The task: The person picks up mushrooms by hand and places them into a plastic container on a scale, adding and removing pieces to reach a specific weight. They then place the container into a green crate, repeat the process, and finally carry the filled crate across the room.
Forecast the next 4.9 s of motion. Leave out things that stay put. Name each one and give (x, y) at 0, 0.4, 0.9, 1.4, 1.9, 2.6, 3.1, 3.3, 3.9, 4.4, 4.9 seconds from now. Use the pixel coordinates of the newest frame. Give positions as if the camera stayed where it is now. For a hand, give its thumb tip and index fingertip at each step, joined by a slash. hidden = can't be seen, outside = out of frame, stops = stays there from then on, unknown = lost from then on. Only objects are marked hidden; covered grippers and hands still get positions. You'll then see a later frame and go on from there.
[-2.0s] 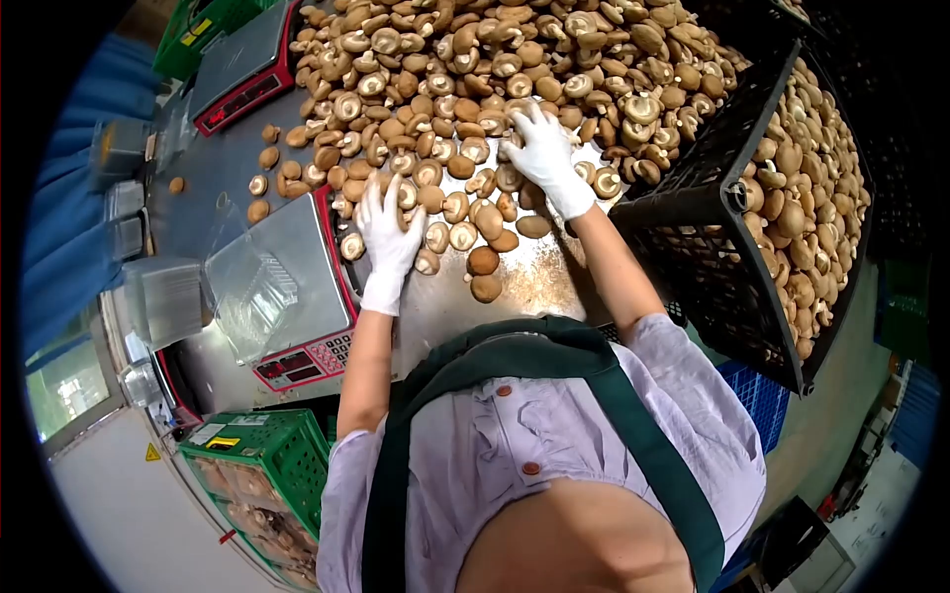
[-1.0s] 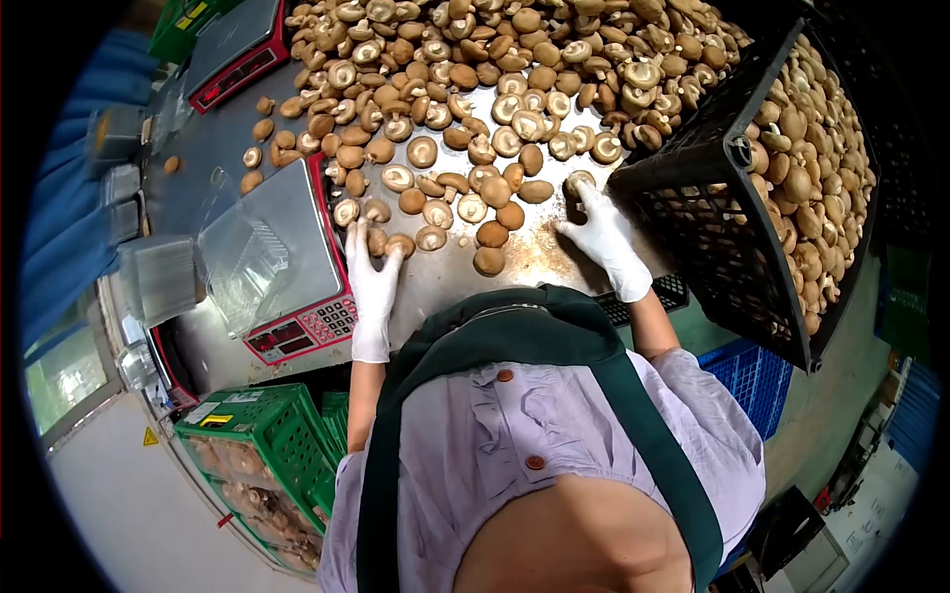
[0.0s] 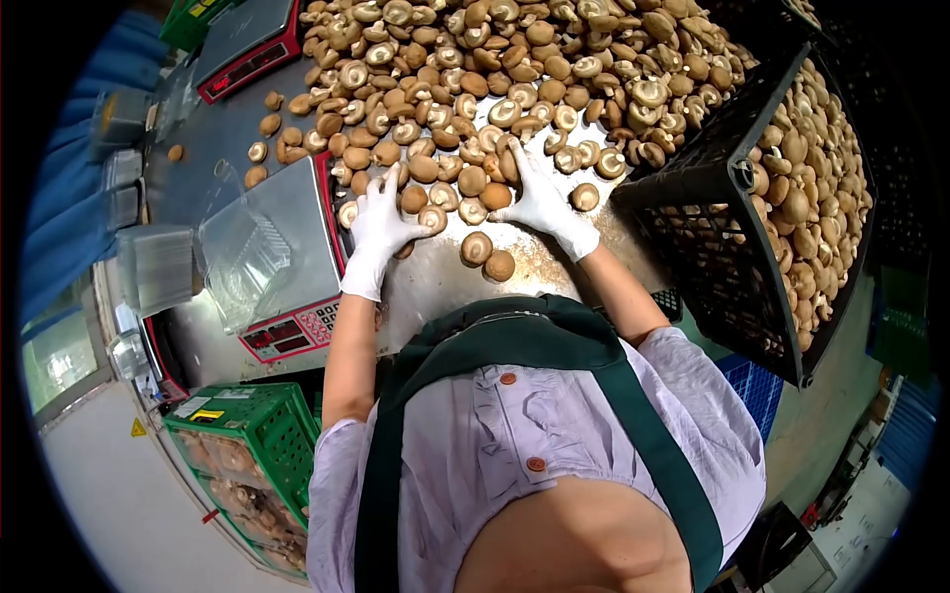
clear plastic clamshell container: (252, 258) (252, 258) (252, 258) (252, 258) (252, 258) (252, 258) (252, 258) (252, 258) (252, 258) (285, 231) (280, 233)
handful of brown mushrooms: (453, 181) (432, 174) (415, 168) (417, 172) (416, 159) (207, 268) (247, 275) (247, 275) (247, 275) (281, 237) (271, 240)
left hand: (424, 232)/(396, 165) (419, 218)/(378, 148) (416, 212)/(380, 145) (410, 205)/(402, 138) (411, 198)/(400, 134) (219, 304)/(184, 257) (207, 310)/(185, 287) (200, 320)/(189, 308) (219, 301)/(209, 286) (205, 259)/(209, 249) (249, 288)/(234, 276)
right hand: (494, 216)/(515, 138) (465, 202)/(473, 126) (436, 205)/(425, 130) (433, 206)/(422, 135) (428, 195)/(420, 126) (233, 286)/(185, 235) (284, 267)/(273, 233) (370, 316)/(366, 293) (389, 271)/(382, 251) (363, 187)/(358, 159) (308, 185)/(318, 162)

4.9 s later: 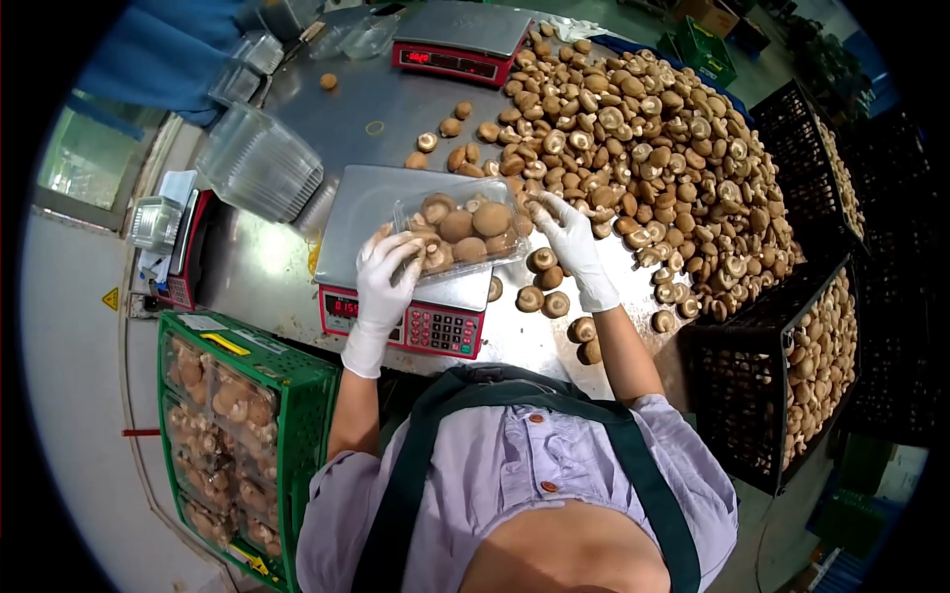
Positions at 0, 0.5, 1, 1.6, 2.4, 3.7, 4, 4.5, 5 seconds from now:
clear plastic clamshell container: (460, 230) (465, 236) (472, 333) (383, 356) (375, 392) (365, 368) (286, 421) (239, 451) (240, 452)
handful of brown mushrooms: (462, 231) (465, 238) (469, 335) (379, 362) (372, 393) (362, 374) (290, 429) (240, 449) (240, 452)
left hand: (417, 257)/(412, 237) (418, 280)/(415, 273) (422, 329)/(407, 304) (334, 384)/(308, 362) (325, 409)/(320, 359) (331, 447)/(304, 391) (245, 468)/(244, 425) (215, 451)/(196, 464) (226, 212)/(206, 195)
right hand: (529, 213)/(533, 199) (528, 266)/(526, 253) (533, 294)/(528, 293) (430, 360)/(409, 340) (441, 359)/(431, 356) (420, 398)/(403, 376) (400, 426)/(382, 408) (437, 390)/(432, 381) (492, 368)/(491, 358)

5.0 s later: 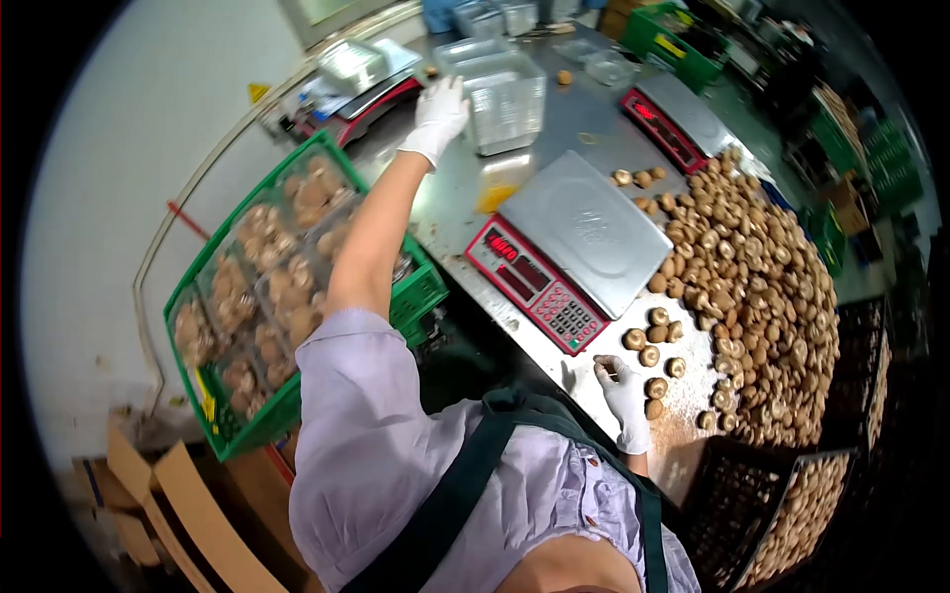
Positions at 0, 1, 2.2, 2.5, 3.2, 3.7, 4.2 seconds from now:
clear plastic clamshell container: hidden (568, 206) (606, 228) stops
handful of brown mushrooms: hidden hidden (708, 303) (703, 329) (696, 349) (702, 330) (703, 309)
left hand: (467, 103)/(458, 77) (546, 240)/(555, 228) (698, 324)/(722, 277) (688, 360)/(715, 319) (642, 381)/(671, 329) (681, 339)/(711, 295) (693, 335)/(702, 277)
right hand: (597, 367)/(598, 360) (639, 418)/(679, 418) (713, 298)/(723, 292) (710, 341)/(719, 336) (666, 405)/(711, 396) (696, 363)/(734, 339) (696, 333)/(726, 310)

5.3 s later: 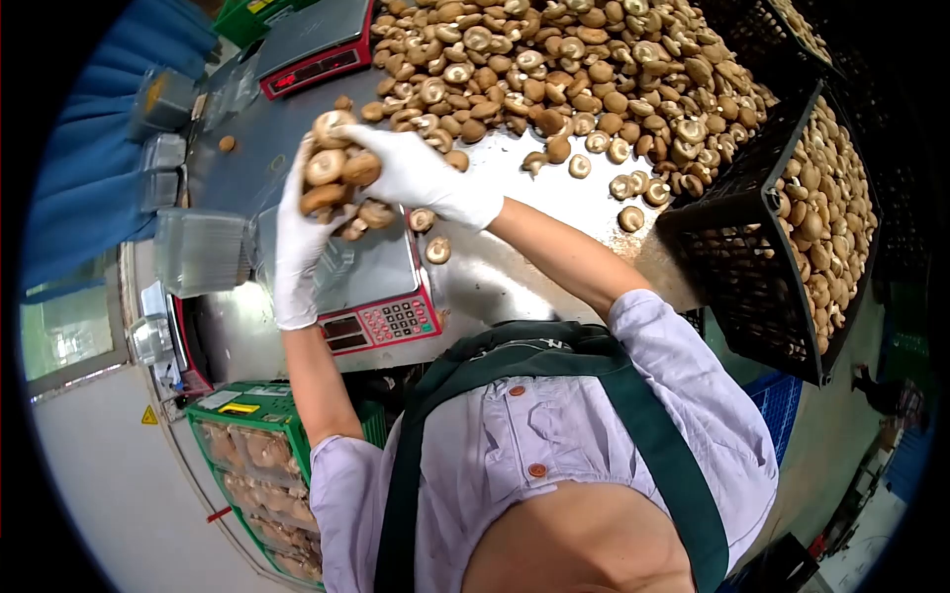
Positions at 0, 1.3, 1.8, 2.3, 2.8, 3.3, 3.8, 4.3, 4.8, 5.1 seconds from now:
clear plastic clamshell container: (319, 259) (319, 259) (319, 259) (325, 261) (335, 254) (335, 254) (314, 265) (332, 255) (337, 255) (361, 267)
handful of brown mushrooms: (338, 175) (312, 276) (312, 276) (322, 263) (337, 255) (337, 255) (320, 269) (332, 255) (337, 255) (363, 269)
brown mushroom: hidden (550, 232) (409, 201) (361, 231) (362, 231) (362, 231) hidden hidden hidden hidden
brown mushroom: hidden hidden hidden hidden (531, 150) (406, 193) (327, 244) hidden hidden hidden
left hand: (357, 207)/(313, 139) (294, 239)/(280, 209) (301, 293)/(272, 278) (318, 297)/(292, 279) (239, 300)/(240, 291) (258, 253)/(256, 247) (219, 275)/(230, 249) (307, 316)/(294, 309) (328, 324)/(322, 318) (348, 336)/(333, 331)
right hand: (356, 184)/(337, 130) (542, 248)/(539, 220) (407, 215)/(392, 188) (333, 214)/(324, 191) (534, 168)/(530, 146) (417, 192)/(411, 172) (320, 230)/(308, 222) (384, 234)/(382, 228) (389, 241)/(389, 244) (419, 261)/(416, 254)

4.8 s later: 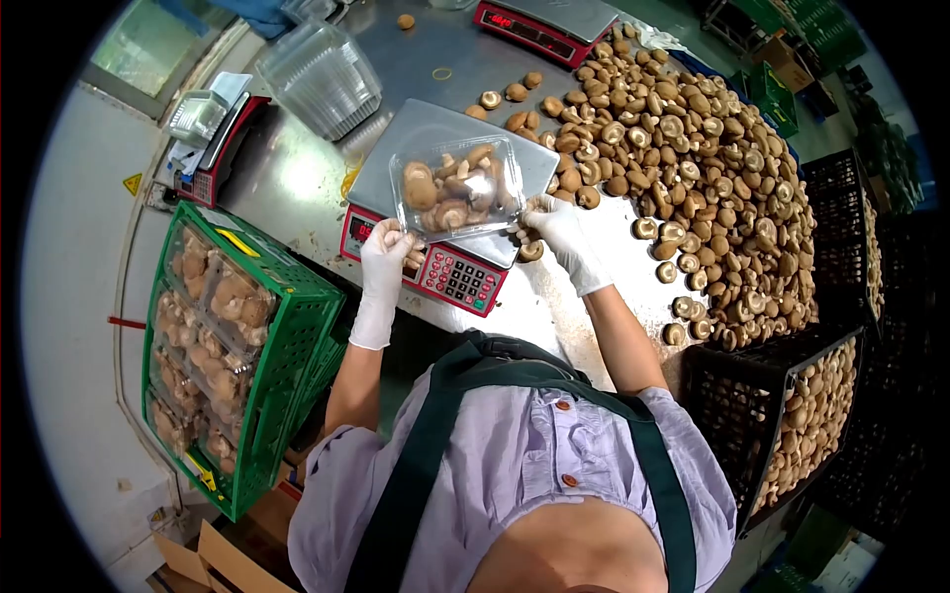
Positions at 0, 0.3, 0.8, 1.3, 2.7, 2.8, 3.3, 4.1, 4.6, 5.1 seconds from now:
clear plastic clamshell container: hidden hidden hidden hidden (219, 368) (219, 368) (219, 368) (219, 368) (216, 367) (181, 349)
clear plastic clamshell container: (459, 188) (467, 214) (481, 268) (476, 273) (441, 217) (418, 230) (207, 409) (220, 398) (225, 408) (225, 408)
handful of brown mushrooms: hidden hidden hidden hidden (219, 368) (219, 368) (219, 368) (219, 368) (216, 367) (183, 352)
handful of brown mushrooms: (459, 188) (466, 217) (479, 271) (475, 273) (441, 211) (418, 230) (207, 409) (220, 398) (225, 408) (225, 408)
left hand: (409, 237)/(405, 227) (416, 261)/(406, 245) (434, 254)/(412, 233) (422, 265)/(399, 234) (384, 254)/(387, 240) (348, 287)/(354, 266) (193, 460)/(197, 451) (186, 358)/(177, 364) (189, 374)/(201, 370) (176, 380)/(183, 346)
right hand: (523, 215)/(519, 217) (528, 249)/(528, 241) (553, 238)/(553, 229) (538, 256)/(541, 244) (470, 259)/(467, 253) (463, 272)/(457, 270) (428, 298)/(426, 295) (504, 313)/(502, 308) (463, 310)/(462, 302) (463, 319)/(463, 309)

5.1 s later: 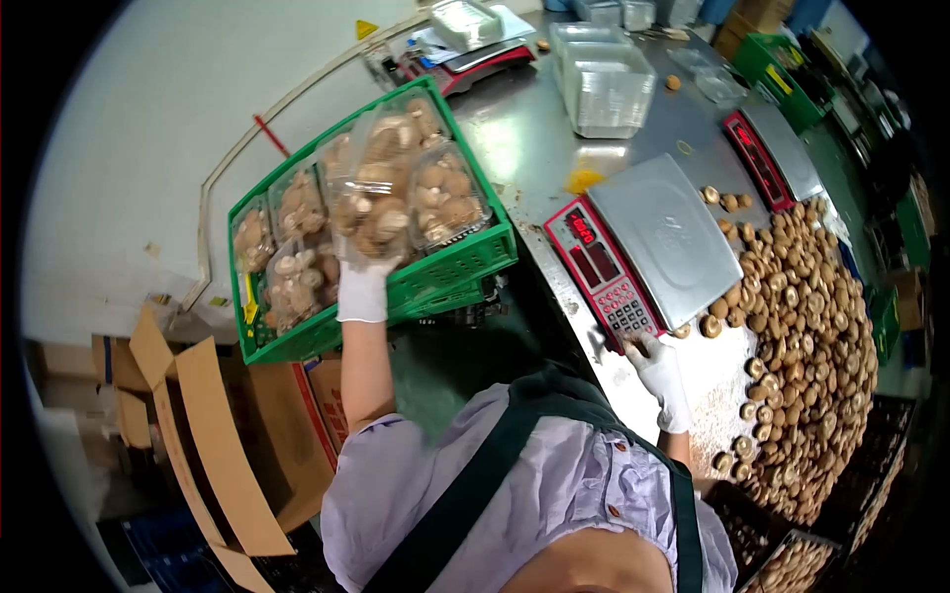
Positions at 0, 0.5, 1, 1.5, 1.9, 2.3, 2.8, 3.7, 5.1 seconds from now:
clear plastic clamshell container: (378, 185) (640, 211) (662, 232) (674, 223) (675, 232) (690, 263) (692, 259) (699, 267) (687, 259)
handful of brown mushrooms: (378, 190) (638, 213) (662, 232) (675, 224) (673, 231) (688, 263) (693, 260) (700, 270) (684, 259)
left hand: (336, 206)/(373, 185) (603, 192)/(633, 196) (652, 281)/(653, 249) (667, 244)/(672, 229) (639, 216)/(642, 223) (668, 263)/(695, 224) (668, 280)/(708, 251) (691, 250)/(723, 240) (712, 234)/(714, 227)
right hand: (625, 345)/(626, 338) (647, 308)/(664, 285) (661, 283)/(703, 262) (652, 283)/(696, 258) (688, 291)/(707, 280) (688, 321)/(712, 301) (702, 300)/(721, 290) (691, 283)/(718, 284) (723, 285)/(757, 270)

